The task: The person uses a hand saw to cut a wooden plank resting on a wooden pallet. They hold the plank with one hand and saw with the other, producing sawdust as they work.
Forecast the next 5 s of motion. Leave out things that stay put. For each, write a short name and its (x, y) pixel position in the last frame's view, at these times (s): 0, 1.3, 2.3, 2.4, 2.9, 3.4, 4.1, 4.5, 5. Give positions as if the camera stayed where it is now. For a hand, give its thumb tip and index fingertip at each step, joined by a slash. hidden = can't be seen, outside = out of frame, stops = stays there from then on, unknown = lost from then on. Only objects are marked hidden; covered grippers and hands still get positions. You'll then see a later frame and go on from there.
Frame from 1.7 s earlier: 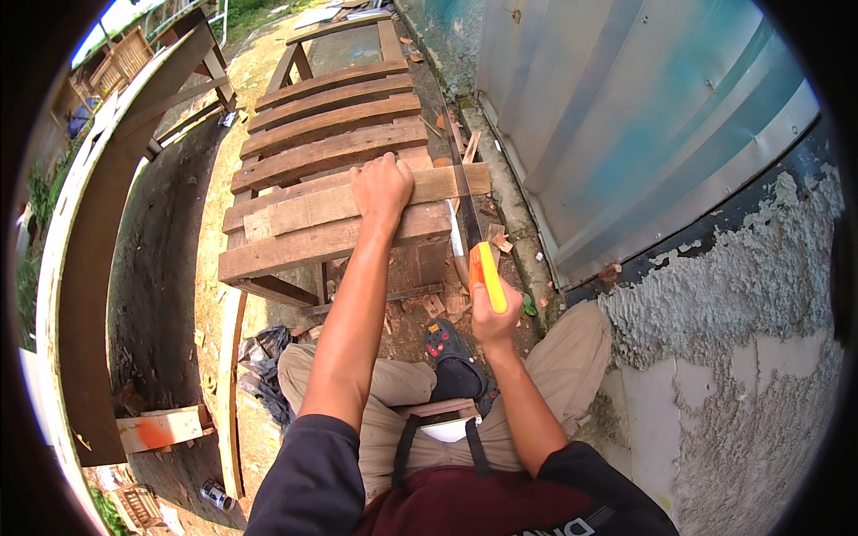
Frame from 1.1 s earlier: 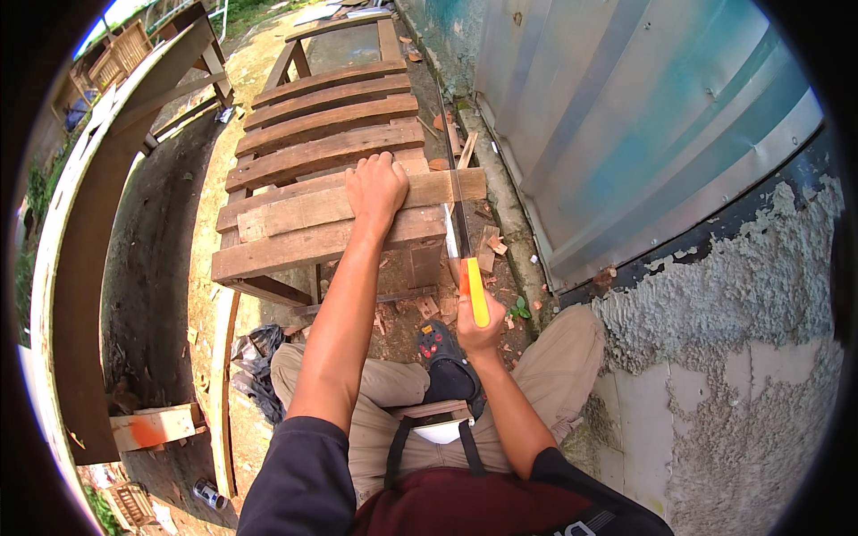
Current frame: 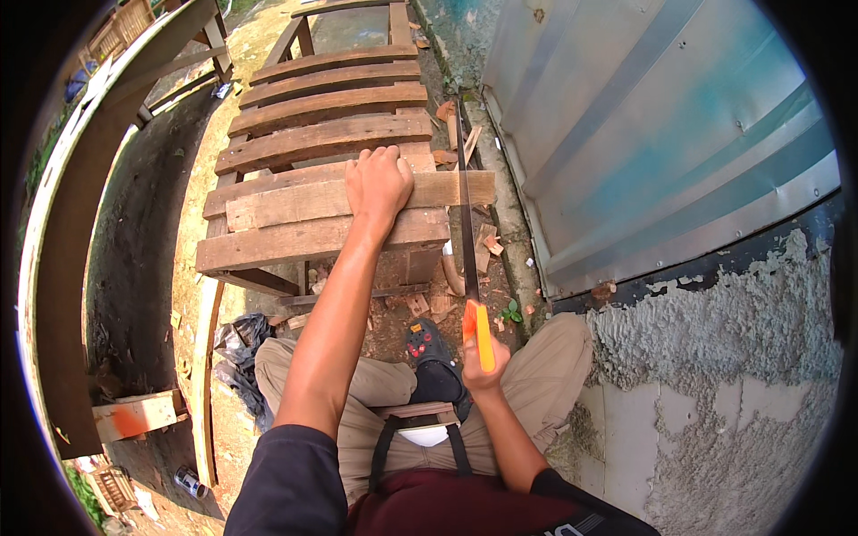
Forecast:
hand saw with orange and yellow handle: (471, 279) (469, 287) (468, 296) (471, 237) (470, 228) (467, 202) (501, 351) (502, 340) (473, 333)
wooden plank: (346, 198) (346, 194) (346, 198) (346, 197) (350, 196) (347, 196) (354, 189) (348, 136) (267, 190)
left hand: (396, 159)/(392, 158) (399, 158)/(395, 157) (397, 164)/(394, 162) (398, 159)/(395, 159) (397, 161)/(394, 159) (398, 160)/(395, 157) (427, 200)/(400, 159) (399, 129)/(372, 113) (258, 122)/(292, 158)
right hand: (471, 338)/(468, 341) (465, 350)/(466, 355) (469, 361)/(468, 361) (470, 310)/(469, 316) (469, 300)/(468, 307) (467, 271)/(466, 277) (494, 418)/(488, 422) (490, 406)/(485, 412) (476, 395)/(474, 403)

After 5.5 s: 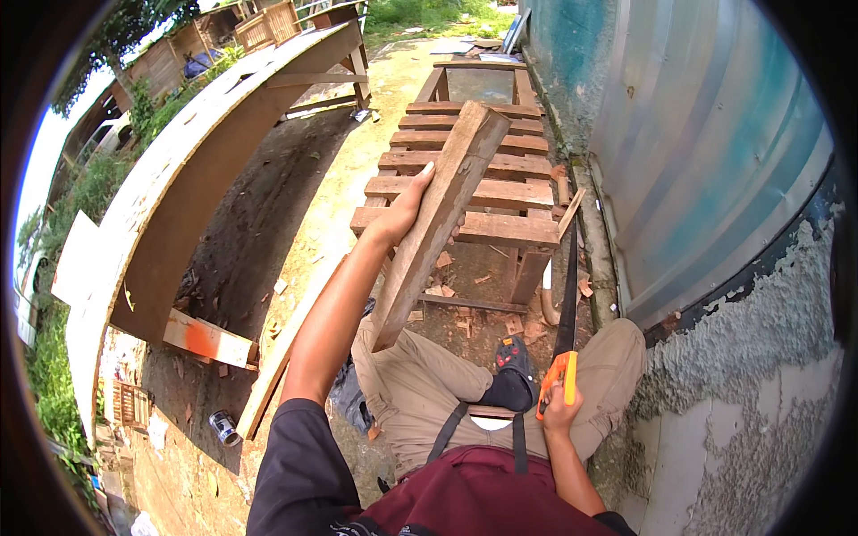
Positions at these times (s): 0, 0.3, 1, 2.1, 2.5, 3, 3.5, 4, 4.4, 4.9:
hand saw with orange and yellow handle: (566, 330) (569, 332) (587, 350) (595, 282) (587, 214) (609, 252) (580, 217) (581, 206) (585, 235) (592, 244)
wooden plank: (440, 214) (453, 217) (482, 206) stops
left hand: (430, 160)/(458, 193) (479, 181)/(475, 187) (541, 221)/(530, 193) (554, 222)/(519, 195) (560, 228)/(527, 198) (557, 227)/(524, 197) (553, 228)/(525, 194) (552, 226)/(523, 191) (550, 231)/(521, 196) (550, 230)/(520, 199)
right hand: (556, 381)/(554, 391) (556, 382)/(553, 392) (559, 398)/(555, 405) (604, 341)/(599, 345) (614, 230)/(613, 262) (644, 265)/(640, 300) (585, 242)/(587, 246) (585, 238)/(591, 245) (593, 279)/(593, 279) (602, 288)/(599, 295)

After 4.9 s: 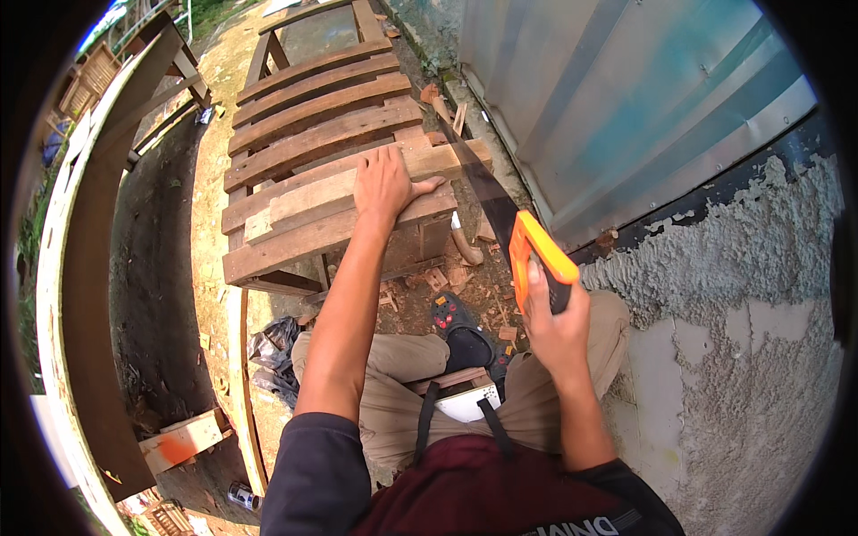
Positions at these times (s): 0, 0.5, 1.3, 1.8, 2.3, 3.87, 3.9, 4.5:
hand saw with orange and yellow handle: (501, 214) (498, 224) (482, 199) (477, 182) (481, 174) (487, 210) (499, 234) (519, 257)
right hand: (529, 273)/(526, 272) (520, 275)/(519, 270) (500, 254)/(503, 253) (496, 230)/(500, 226) (498, 218)/(499, 223) (494, 231)/(498, 240) (510, 257)/(513, 257) (537, 309)/(531, 303)

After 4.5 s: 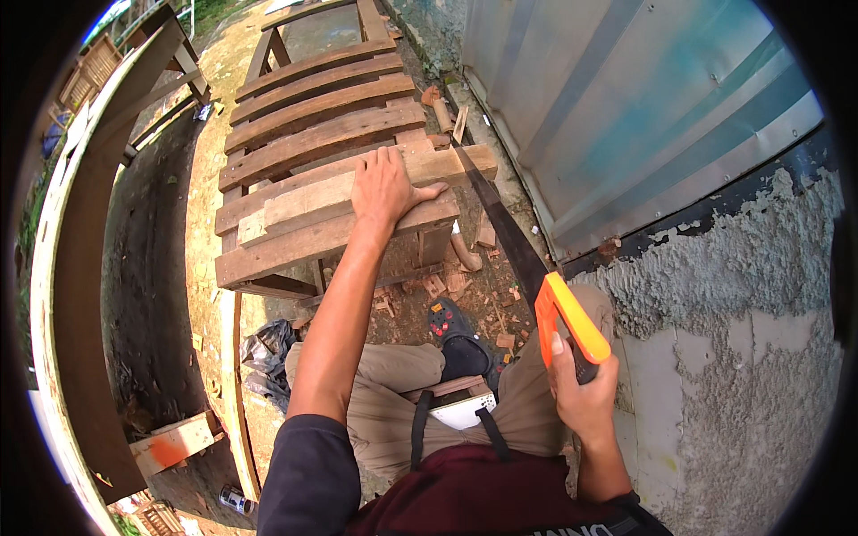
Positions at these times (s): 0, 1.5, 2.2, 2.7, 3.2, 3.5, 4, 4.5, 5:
hand saw with orange and yellow handle: (528, 268) (536, 277) (514, 250) (484, 233) (487, 265) (492, 248) (490, 252) (494, 278) (494, 287)
left hand: (443, 191)/(394, 164) (437, 179)/(398, 144) (438, 164)/(402, 151) (405, 145)/(388, 146) (405, 144)/(398, 153) (406, 146)/(401, 151) (408, 146)/(403, 151) (408, 149)/(402, 153) (404, 152)/(398, 156)
right hand: (545, 322)/(538, 316) (530, 382)/(541, 340) (513, 327)/(517, 313) (487, 295)/(487, 294) (483, 323)/(485, 333) (496, 306)/(495, 313) (496, 311)/(496, 319) (497, 333)/(495, 338) (495, 344)/(497, 350)

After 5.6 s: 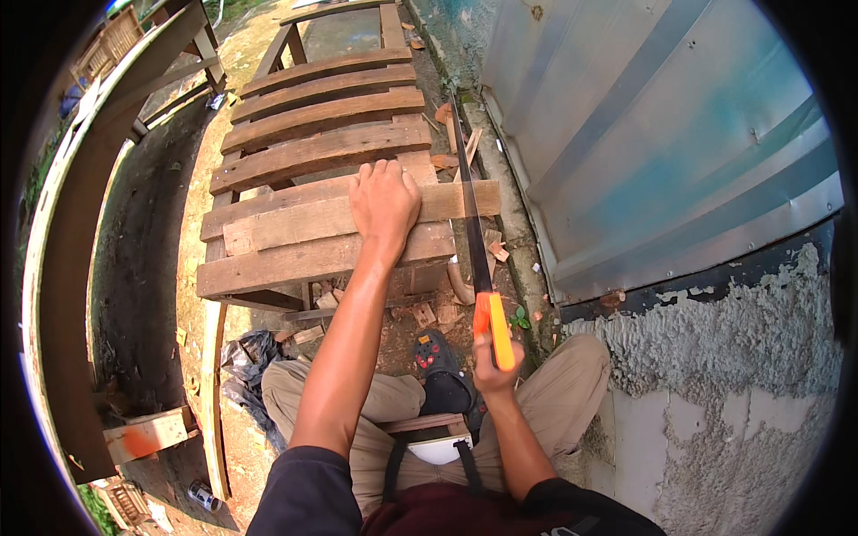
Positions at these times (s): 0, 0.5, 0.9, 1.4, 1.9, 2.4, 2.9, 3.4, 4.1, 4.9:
hand saw with orange and yellow handle: (480, 271) (480, 282) (480, 336) (478, 332) (480, 336) (484, 348) (478, 343) (477, 337) (477, 258) (474, 306)
right hand: (478, 343)/(477, 351) (475, 349)/(475, 355) (477, 392)/(476, 397) (475, 382)/(473, 383) (478, 387)/(475, 389) (480, 399)/(482, 403) (474, 400)/(474, 402) (473, 394)/(476, 402) (471, 333)/(472, 344) (469, 376)/(472, 383)

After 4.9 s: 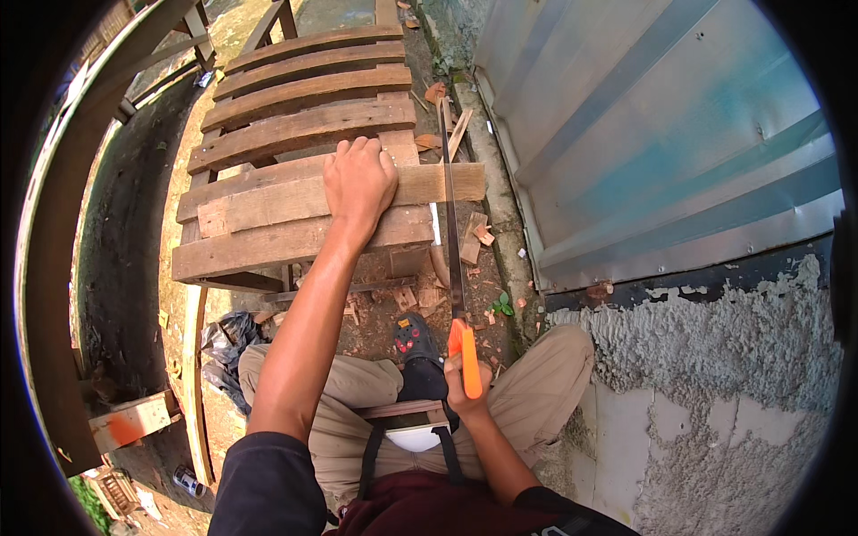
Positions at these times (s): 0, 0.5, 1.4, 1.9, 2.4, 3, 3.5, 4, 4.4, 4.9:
hand saw with orange and yellow handle: (456, 292) (453, 313) (451, 243) (451, 232) (448, 234) (458, 287) (457, 301) (462, 270) (459, 216) (453, 233)
right hand: (448, 365)/(451, 372) (447, 373)/(448, 379) (442, 309)/(444, 320) (445, 309)/(449, 321) (440, 306)/(443, 314) (449, 351)/(450, 355) (448, 361)/(450, 367) (453, 338)/(455, 345) (445, 289)/(449, 303) (442, 300)/(447, 311)

